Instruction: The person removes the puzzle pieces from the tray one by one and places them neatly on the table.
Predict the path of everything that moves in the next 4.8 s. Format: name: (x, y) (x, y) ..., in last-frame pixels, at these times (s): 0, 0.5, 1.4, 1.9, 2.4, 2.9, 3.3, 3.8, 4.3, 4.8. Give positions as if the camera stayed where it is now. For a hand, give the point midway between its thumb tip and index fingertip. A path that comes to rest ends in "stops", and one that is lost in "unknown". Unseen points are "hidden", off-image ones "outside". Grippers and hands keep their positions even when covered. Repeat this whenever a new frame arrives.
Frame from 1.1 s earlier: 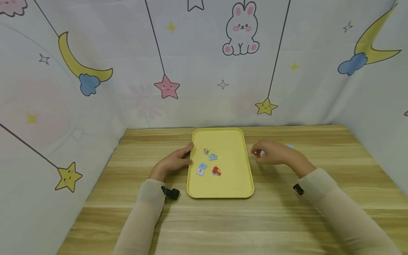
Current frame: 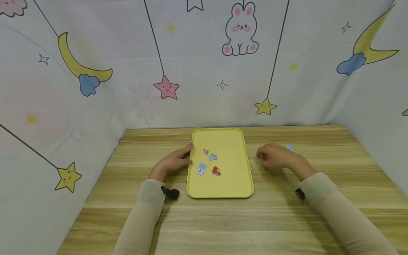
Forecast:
red puzzle piece: (216, 171) (216, 171) (216, 171) (216, 169) (217, 168) (228, 160) (234, 157) (246, 153) (260, 154) (267, 157)
right hand: (257, 160) (248, 159) (214, 169) (212, 171) (214, 172) (223, 162) (228, 160) (239, 155) (252, 154) (259, 158)

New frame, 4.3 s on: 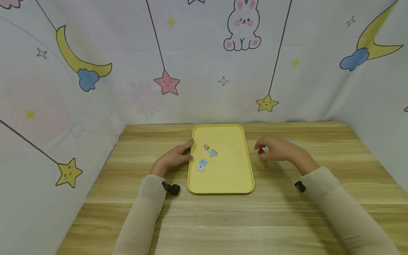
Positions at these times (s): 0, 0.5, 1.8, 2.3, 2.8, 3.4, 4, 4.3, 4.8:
red puzzle piece: (261, 152) (268, 154) hidden hidden hidden hidden (273, 158) stops
right hand: (253, 152) (260, 156) (258, 154) (245, 152) (232, 152) (217, 154) (209, 155) (204, 159) (198, 163)

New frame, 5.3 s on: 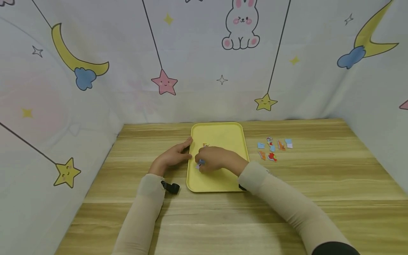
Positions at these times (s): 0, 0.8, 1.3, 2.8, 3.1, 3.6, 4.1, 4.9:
blue and white puzzle piece: (201, 164) (200, 165) (200, 166) (217, 158) (221, 158) (229, 156) (240, 153) (256, 152)
right hand: (195, 166) (196, 167) (196, 168) (213, 162) (216, 160) (223, 158) (232, 156) (248, 153)

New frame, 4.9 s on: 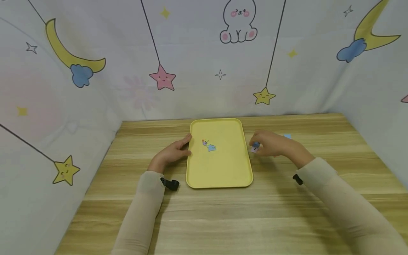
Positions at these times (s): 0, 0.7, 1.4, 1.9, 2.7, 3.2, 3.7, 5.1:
blue and white puzzle piece: (255, 147) (270, 148) (280, 150) (282, 152) stops
right hand: (248, 148) (261, 150) (272, 152) (275, 153) (258, 148) (242, 145) (230, 142) (207, 141)

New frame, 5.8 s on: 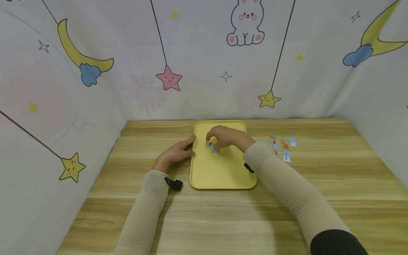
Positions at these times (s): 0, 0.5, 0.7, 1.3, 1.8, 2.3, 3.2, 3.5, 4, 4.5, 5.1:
blue and yellow multicolored puzzle piece: (212, 147) (212, 146) (212, 146) (212, 146) (215, 145) (222, 144) (234, 143) (239, 142) (248, 142) (255, 142) (267, 141)
right hand: (207, 145) (207, 148) (207, 149) (206, 148) (210, 147) (216, 146) (226, 145) (232, 144) (240, 143) (248, 144) (257, 146)

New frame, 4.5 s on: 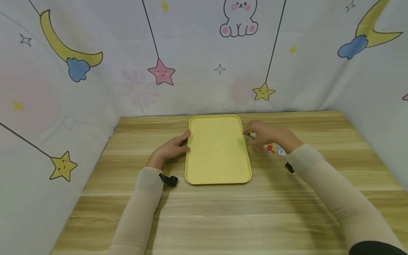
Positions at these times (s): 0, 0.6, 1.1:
blue and yellow multicolored puzzle piece: (250, 136) (262, 135) (273, 139)
right hand: (243, 138) (252, 140) (265, 143)

